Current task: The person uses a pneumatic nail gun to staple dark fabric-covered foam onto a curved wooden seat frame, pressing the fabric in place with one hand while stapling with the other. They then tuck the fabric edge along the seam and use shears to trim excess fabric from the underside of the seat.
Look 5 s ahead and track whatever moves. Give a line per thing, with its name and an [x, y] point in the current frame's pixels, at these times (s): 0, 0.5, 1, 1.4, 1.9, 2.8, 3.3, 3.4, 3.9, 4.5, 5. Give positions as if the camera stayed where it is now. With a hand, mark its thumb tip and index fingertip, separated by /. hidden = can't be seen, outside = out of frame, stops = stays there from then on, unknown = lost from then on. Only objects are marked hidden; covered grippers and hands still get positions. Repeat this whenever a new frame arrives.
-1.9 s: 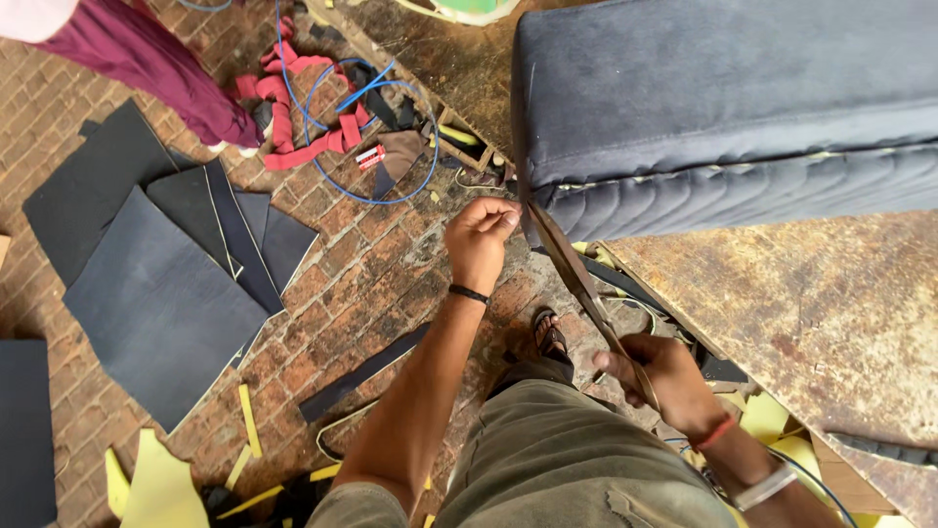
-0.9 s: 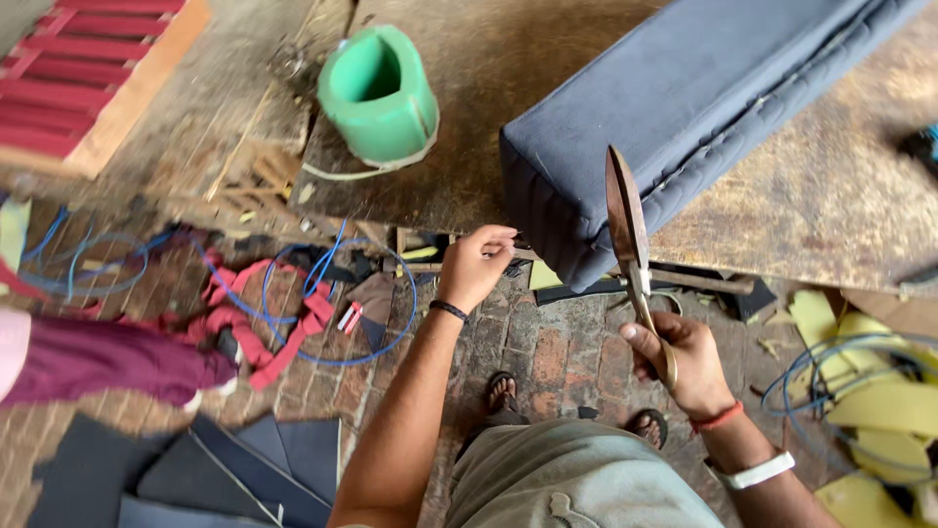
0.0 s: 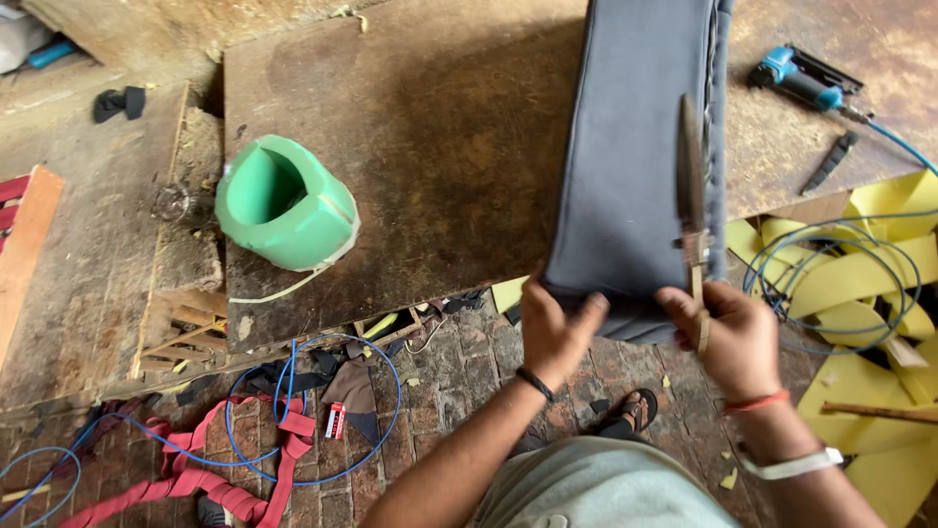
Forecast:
large metal shears with brass handles: [693, 238] [816, 242] [787, 247] [772, 246] [760, 216] [795, 183] [778, 113] [776, 92] [781, 53] [780, 42] [822, 16]
curved seat frame covered in dark fabric: [648, 110] [690, 137] [676, 37] [673, 58] [732, 56] [721, 50] [689, 17] [687, 19] [723, 17] [746, 17] outside
left hand: [600, 302]/[551, 268] [695, 371]/[638, 282] [729, 267]/[724, 198] [715, 183]/[700, 117] [677, 162]/[645, 117] [729, 174]/[693, 110] [706, 65]/outside [701, 43]/outside [682, 19]/outside [673, 41]/outside [706, 42]/outside
right hand: [666, 296]/[673, 309] [779, 292]/[802, 315] [761, 293]/[788, 310] [751, 296]/[761, 317] [733, 269]/[737, 287] [764, 240]/[762, 260] [758, 160]/[756, 182] [760, 141]/[759, 162] [765, 101]/[767, 118] [768, 74]/[777, 83] [755, 65]/[749, 53]

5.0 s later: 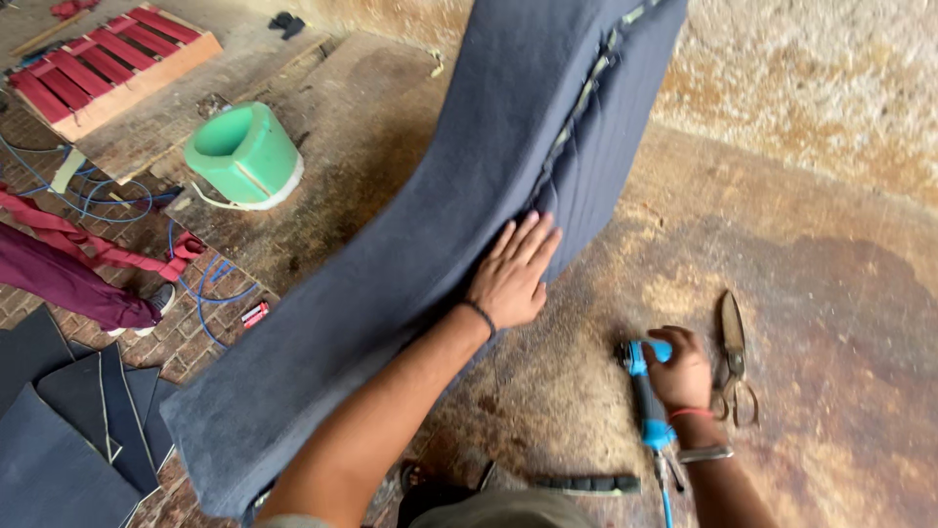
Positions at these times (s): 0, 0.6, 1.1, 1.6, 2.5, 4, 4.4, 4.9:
curved seat frame covered in dark fabric: [447, 257] [449, 225] [422, 173] [430, 209] [366, 262] [363, 270] [369, 272] [434, 276]
left hand: [539, 278]/[552, 222] [535, 179]/[537, 122] [533, 163]/[535, 94] [523, 183]/[530, 100] [415, 264]/[394, 174] [520, 216]/[510, 109] [498, 204]/[465, 115] [578, 203]/[576, 185]
right hand: [643, 343]/[651, 328] [487, 124]/[535, 52] outside outside/[725, 9] [511, 212]/[534, 110] [574, 194]/[597, 138] [635, 219]/[625, 221] [711, 396]/[738, 384]

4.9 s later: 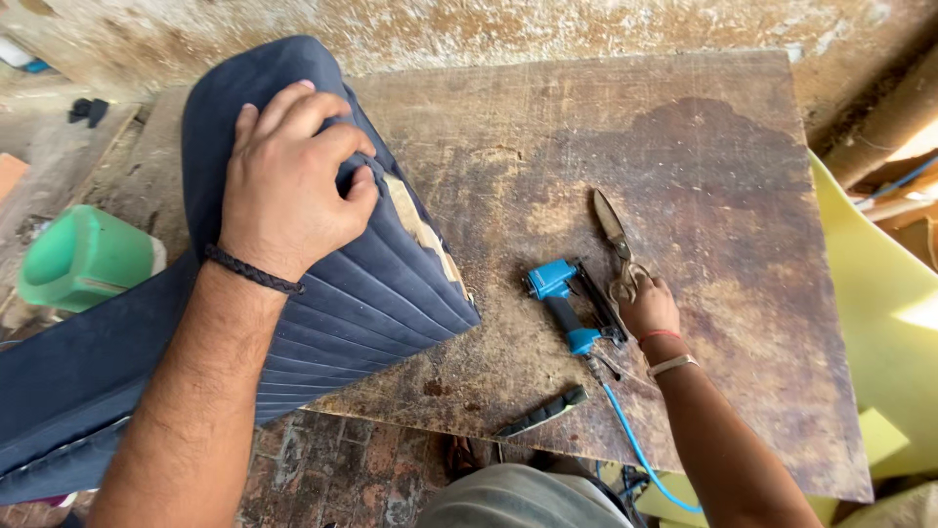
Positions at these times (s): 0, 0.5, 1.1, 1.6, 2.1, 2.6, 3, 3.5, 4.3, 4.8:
large metal shears with brass handles: [621, 246] [623, 241] [455, 271] [480, 274] [502, 272] [313, 95] [98, 81] [235, 42] [442, 214] [541, 430]
curved seat frame covered in dark fabric: [249, 301] [245, 293] [245, 293] [245, 293] [209, 330] [241, 326] [233, 339] [275, 342] [346, 245] [377, 241]
left hand: [373, 171]/[364, 156] [365, 124]/[347, 120] [400, 131]/[395, 139] [408, 140]/[395, 136] [406, 291]/[393, 291] [210, 315]/[159, 283] [231, 324]/[175, 299] [234, 385]/[211, 326] [234, 209]/[273, 180] [332, 388]/[334, 330]
right hand: [619, 286]/[636, 265] [593, 257]/[606, 275] [455, 331]/[481, 316] [476, 321]/[498, 332] [497, 323]/[511, 330] [350, 159]/[373, 135] [267, 134]/[236, 110] [379, 146]/[361, 118] [425, 225]/[455, 218] [493, 464]/[506, 468]

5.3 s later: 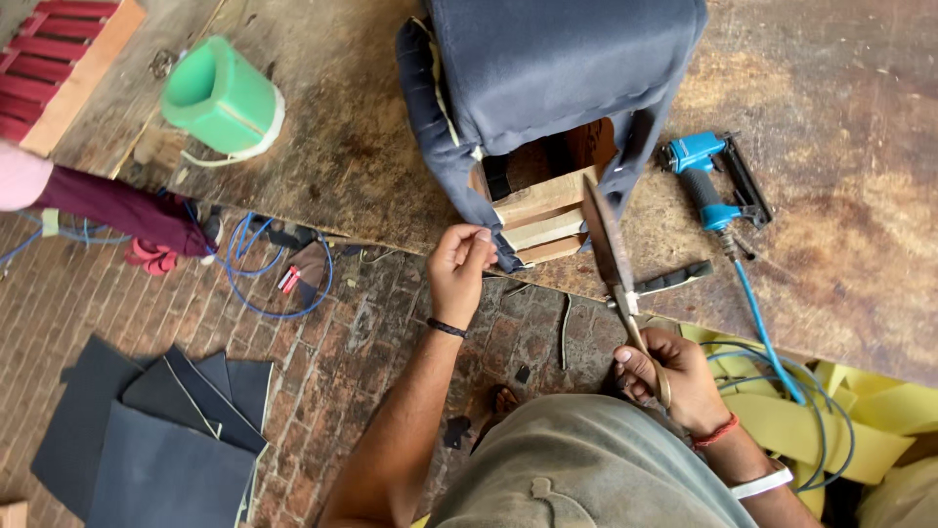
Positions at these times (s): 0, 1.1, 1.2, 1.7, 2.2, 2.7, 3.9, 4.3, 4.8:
large metal shears with brass handles: [623, 298] [630, 309] [629, 311] [621, 334] [641, 322] [652, 309] [786, 162] [738, 82] [711, 86]
curved seat frame covered in dark fabric: [542, 88] [502, 115] [505, 116] [524, 136] [531, 148] [526, 39] stops
left hand: [483, 237]/[485, 235] [482, 240]/[470, 236] [483, 244]/[472, 233] [491, 246]/[481, 244] [490, 249]/[480, 237] [538, 252]/[540, 247] [605, 143]/[598, 120] [587, 114]/[588, 118] [590, 117]/[591, 120]
right hand: [620, 356]/[624, 364] [654, 353]/[664, 369] [652, 357]/[663, 372] [639, 377]/[646, 395] [657, 366]/[663, 383] [666, 356]/[674, 378] [854, 223]/[838, 212] [833, 99]/[817, 92] [819, 85]/[787, 99]

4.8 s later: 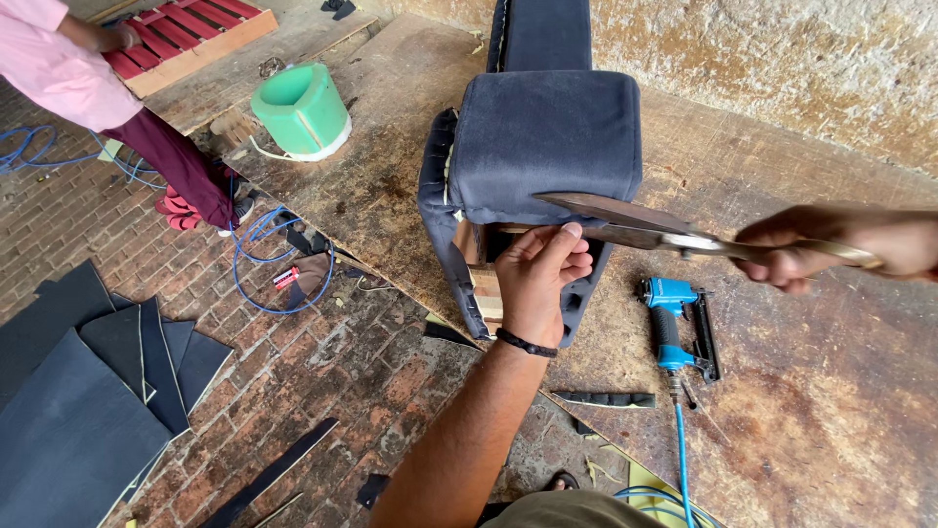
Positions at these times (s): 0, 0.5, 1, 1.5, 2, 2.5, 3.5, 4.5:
large metal shears with brass handles: [689, 242] [714, 249] [694, 243] [716, 242] [712, 252] [641, 234] [646, 228] [643, 235]
left hand: [572, 228]/[574, 230] [592, 231]/[595, 235] [596, 233]/[597, 237] [600, 233]/[599, 239] [617, 265]/[618, 269] [585, 265]/[588, 269] [555, 253]/[559, 263] [512, 229]/[514, 235]
right hand: [769, 271]/[749, 275] [792, 292]/[772, 284] [756, 287]/[758, 270] [785, 281]/[796, 271] [778, 303]/[794, 290] [711, 279]/[696, 264] [705, 278]/[707, 242] [705, 289]/[729, 277]

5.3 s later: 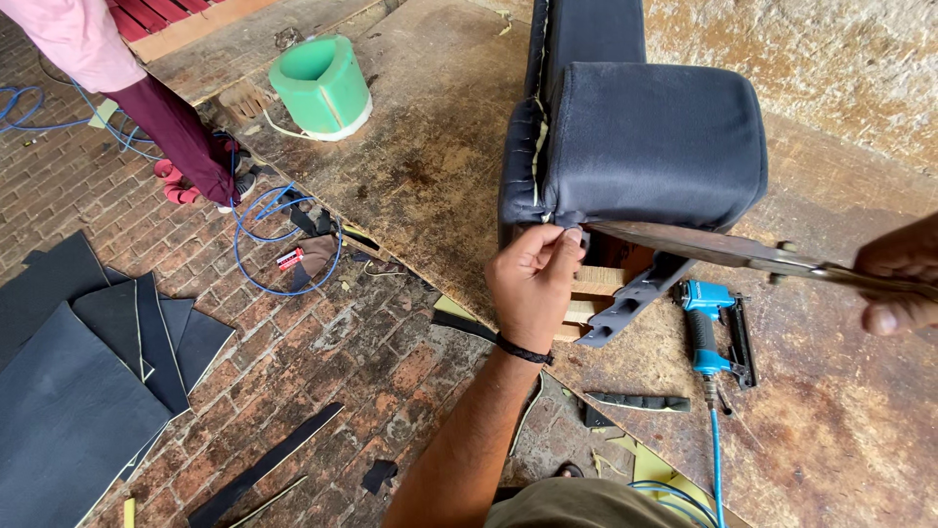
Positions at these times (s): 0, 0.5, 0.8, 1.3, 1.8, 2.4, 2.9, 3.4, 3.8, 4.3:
large metal shears with brass handles: [784, 263] [773, 261] [746, 274] [721, 248] [697, 256] [696, 264] [691, 266] [708, 279] [622, 304] [630, 285]
left hand: [574, 231]/[574, 231] [570, 233]/[571, 235] [550, 230]/[556, 240] [553, 232]/[558, 234] [558, 238]/[562, 233] [523, 224]/[533, 227] [522, 243]/[531, 242] [497, 228]/[507, 227] [510, 221]/[516, 225] [494, 218]/[501, 229]
right hand: [830, 325]/[853, 314] [822, 323]/[837, 311] [825, 327]/[840, 316] [795, 299]/[809, 291] [761, 314]/[773, 304] [752, 324]/[757, 315] [746, 336]/[753, 329] [757, 345]/[754, 330] [682, 360]/[677, 370] [684, 328]/[675, 340]

